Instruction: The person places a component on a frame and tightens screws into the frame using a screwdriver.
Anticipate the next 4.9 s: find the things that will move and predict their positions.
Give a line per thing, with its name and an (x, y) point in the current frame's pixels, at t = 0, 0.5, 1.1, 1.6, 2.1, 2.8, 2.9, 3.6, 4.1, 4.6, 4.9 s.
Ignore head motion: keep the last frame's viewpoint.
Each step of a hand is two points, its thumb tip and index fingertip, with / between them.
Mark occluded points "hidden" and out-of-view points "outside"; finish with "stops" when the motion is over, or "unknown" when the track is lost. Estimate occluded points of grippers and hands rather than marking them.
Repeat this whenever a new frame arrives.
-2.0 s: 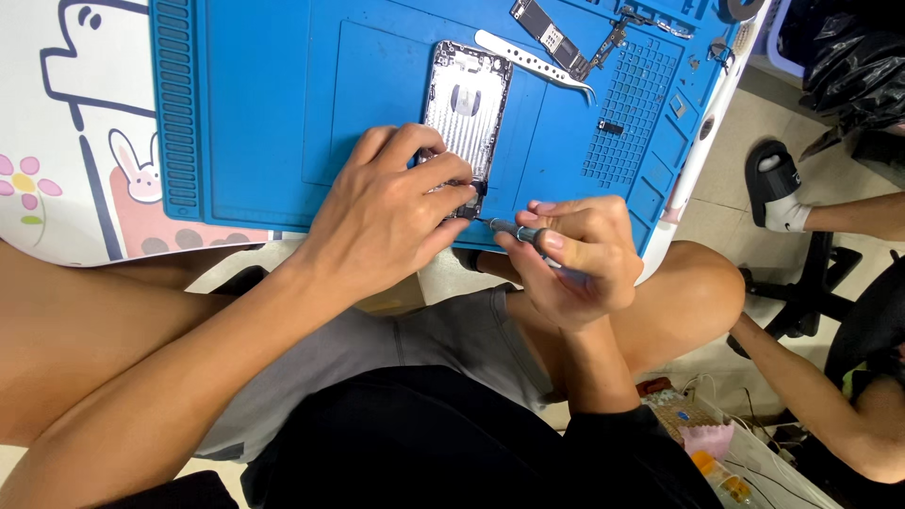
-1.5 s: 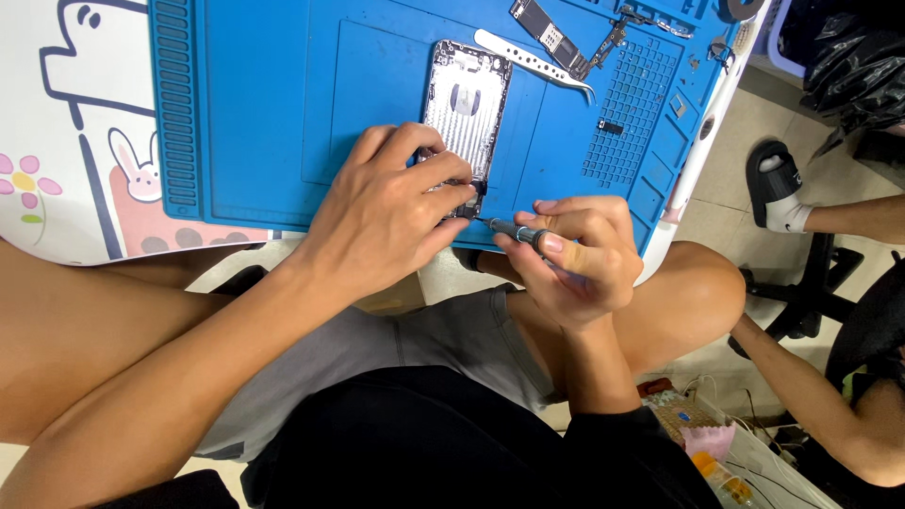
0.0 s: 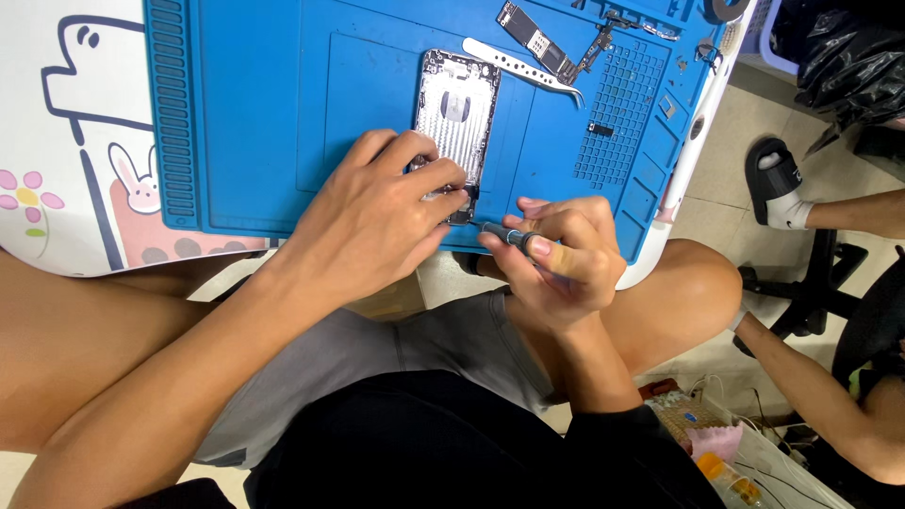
blue metal precision screwdriver: (506, 235) (503, 234) (508, 235) (511, 231) (515, 230) (510, 236) (507, 236) (506, 241) (564, 248) (617, 188) (608, 183)
left hand: (442, 218)/(455, 199) (443, 216)/(456, 200) (450, 222)/(458, 200) (450, 218)/(459, 202) (451, 219)/(460, 200) (455, 220)/(456, 204) (456, 221)/(458, 203) (449, 228)/(457, 208) (449, 231)/(483, 191) (455, 227)/(472, 202) (456, 224)/(468, 201)
right hand: (488, 232)/(538, 247) (492, 229)/(527, 244) (509, 239)/(526, 249) (504, 233)/(539, 248) (490, 227)/(540, 241) (498, 236)/(534, 246) (493, 232)/(528, 248) (486, 233)/(513, 249) (530, 228)/(596, 238) (645, 182)/(697, 153) (635, 177)/(683, 146)

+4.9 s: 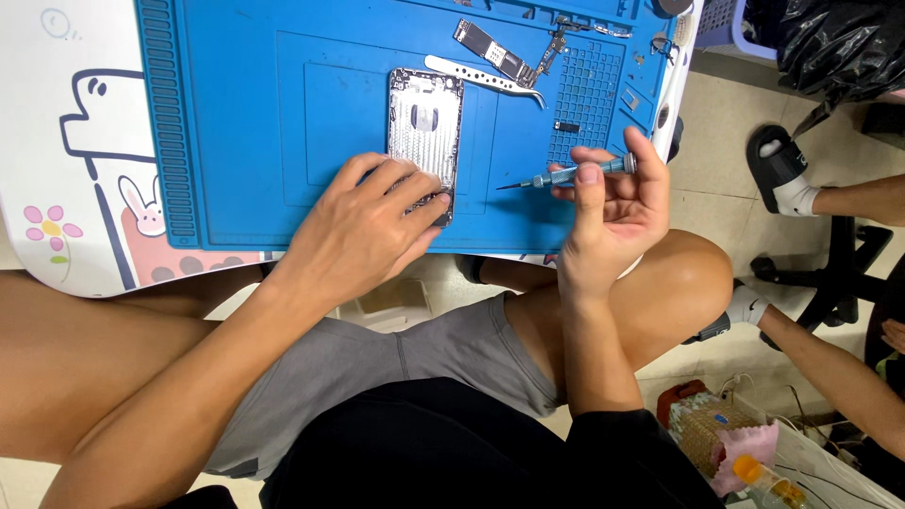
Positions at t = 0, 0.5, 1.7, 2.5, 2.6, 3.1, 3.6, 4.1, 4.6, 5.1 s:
blue metal precision screwdriver: (568, 175) (588, 165) (687, 138) (668, 130) (668, 129) (577, 181) (525, 194) (534, 196) stops
left hand: (434, 227)/(442, 204) (433, 224)/(439, 201) (433, 218)/(454, 200) (428, 225)/(443, 207) (428, 225)/(442, 208) (450, 221)/(448, 191) (447, 212)/(445, 206) (448, 204)/(448, 204) stops
right hand: (590, 166)/(633, 134) (603, 158)/(678, 124) (725, 137)/(756, 118) (707, 130)/(740, 110) (709, 129)/(740, 111) (619, 181)/(649, 154) (558, 194)/(583, 168) (573, 196)/(597, 173) (577, 201)/(602, 182) (577, 201)/(599, 183)

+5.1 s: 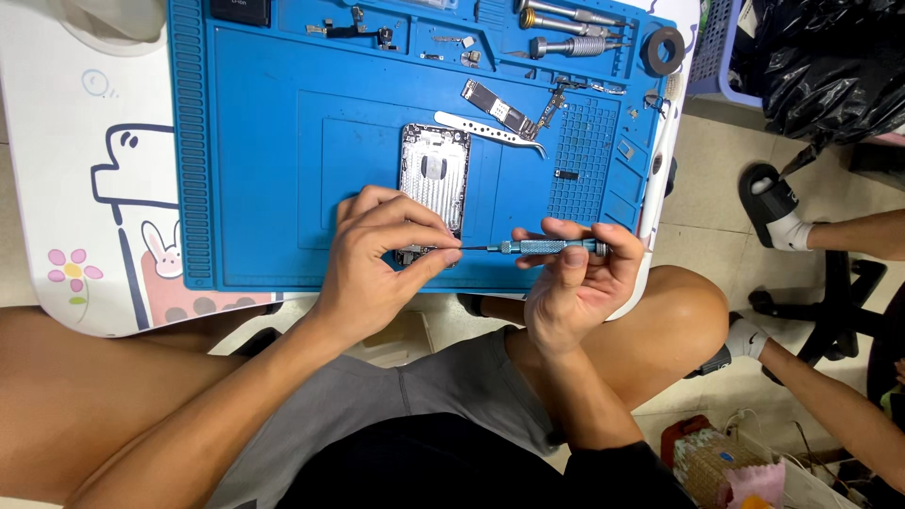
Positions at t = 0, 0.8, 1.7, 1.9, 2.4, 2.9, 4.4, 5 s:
blue metal precision screwdriver: (537, 246) (536, 249) (527, 236) (529, 235) (551, 221) (507, 234) (483, 244) (476, 246)
left hand: (458, 251)/(457, 251) (458, 250)/(457, 249) (451, 242)/(450, 242) (451, 245)/(450, 242) (448, 260)/(455, 225) (455, 255)/(443, 240) (455, 261)/(441, 245) (451, 269)/(442, 245)
right hand: (578, 249)/(599, 232) (575, 251)/(598, 234) (516, 249)/(599, 237) (519, 244)/(601, 228) (546, 225)/(623, 213) (499, 242)/(551, 235) (484, 251)/(512, 252) (471, 249)/(499, 251)

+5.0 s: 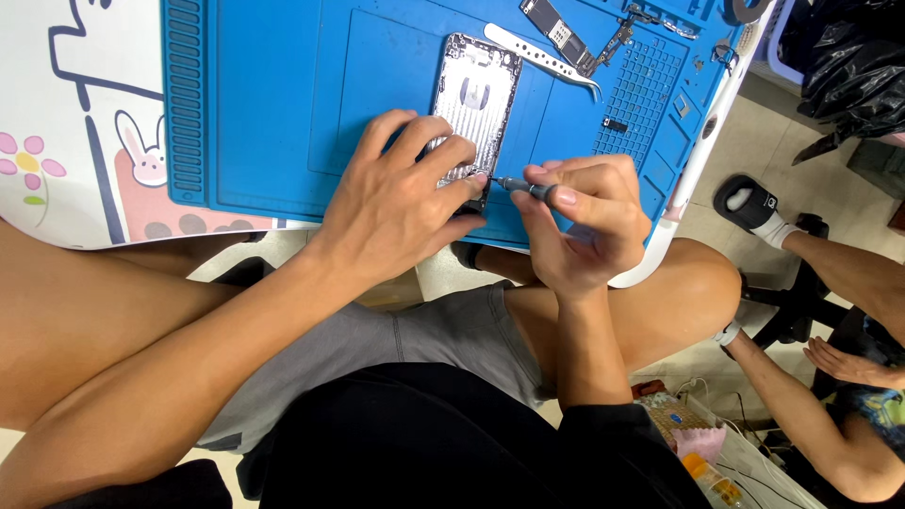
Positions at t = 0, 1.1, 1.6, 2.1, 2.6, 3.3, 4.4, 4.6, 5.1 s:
right hand: (516, 191)/(556, 197) (511, 183)/(553, 194) (518, 179)/(561, 193) (520, 173)/(566, 179) (522, 174)/(563, 186) (509, 177)/(526, 197) (541, 178)/(543, 152) (535, 186)/(546, 153) (503, 190)/(520, 171)

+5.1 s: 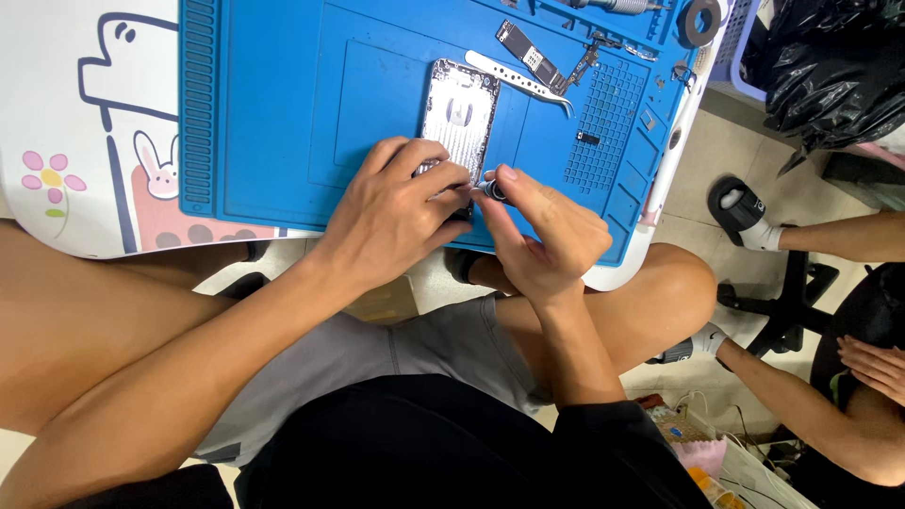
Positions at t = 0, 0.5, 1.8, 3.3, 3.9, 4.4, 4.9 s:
blue metal precision screwdriver: (491, 188) (681, 176) (693, 159) (553, 176) (561, 193) (563, 190) (517, 192)
left hand: (465, 217)/(459, 198) (467, 226)/(476, 189) (475, 230)/(482, 178) (493, 207)/(490, 202) (485, 195)/(486, 193) (455, 223)/(456, 182) (449, 221)/(448, 182)
right hand: (486, 196)/(499, 177) (698, 180)/(778, 177) (713, 166)/(775, 159) (580, 171)/(619, 135) (589, 199)/(638, 175) (583, 192)/(636, 164) (516, 199)/(565, 174)

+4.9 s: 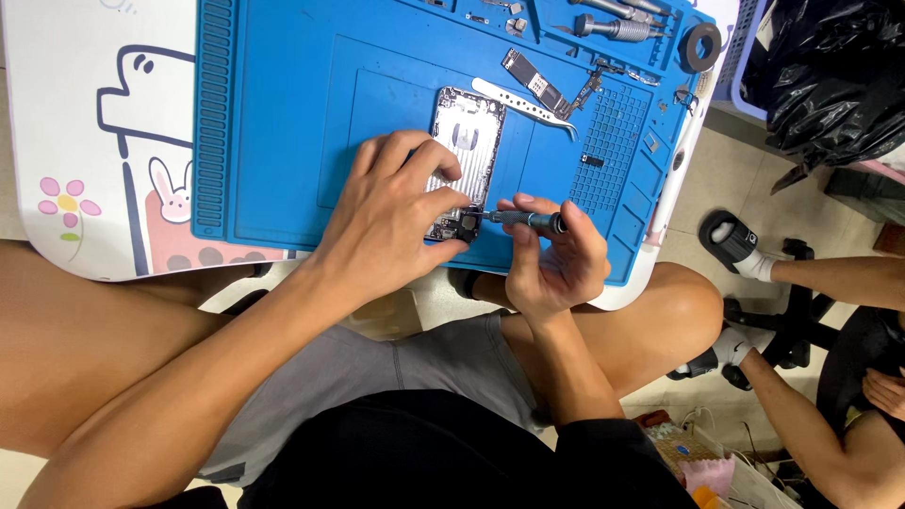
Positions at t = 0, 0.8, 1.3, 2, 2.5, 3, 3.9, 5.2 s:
blue metal precision screwdriver: (523, 219) (516, 219) (512, 219) (483, 224) (485, 220) (488, 217) (482, 228) (502, 218)
right hand: (522, 226)/(570, 202) (511, 226)/(556, 205) (506, 224)/(550, 205) (484, 233)/(491, 230) (484, 226)/(489, 227) (487, 221)/(496, 210) (476, 231)/(493, 238) (502, 216)/(515, 223)

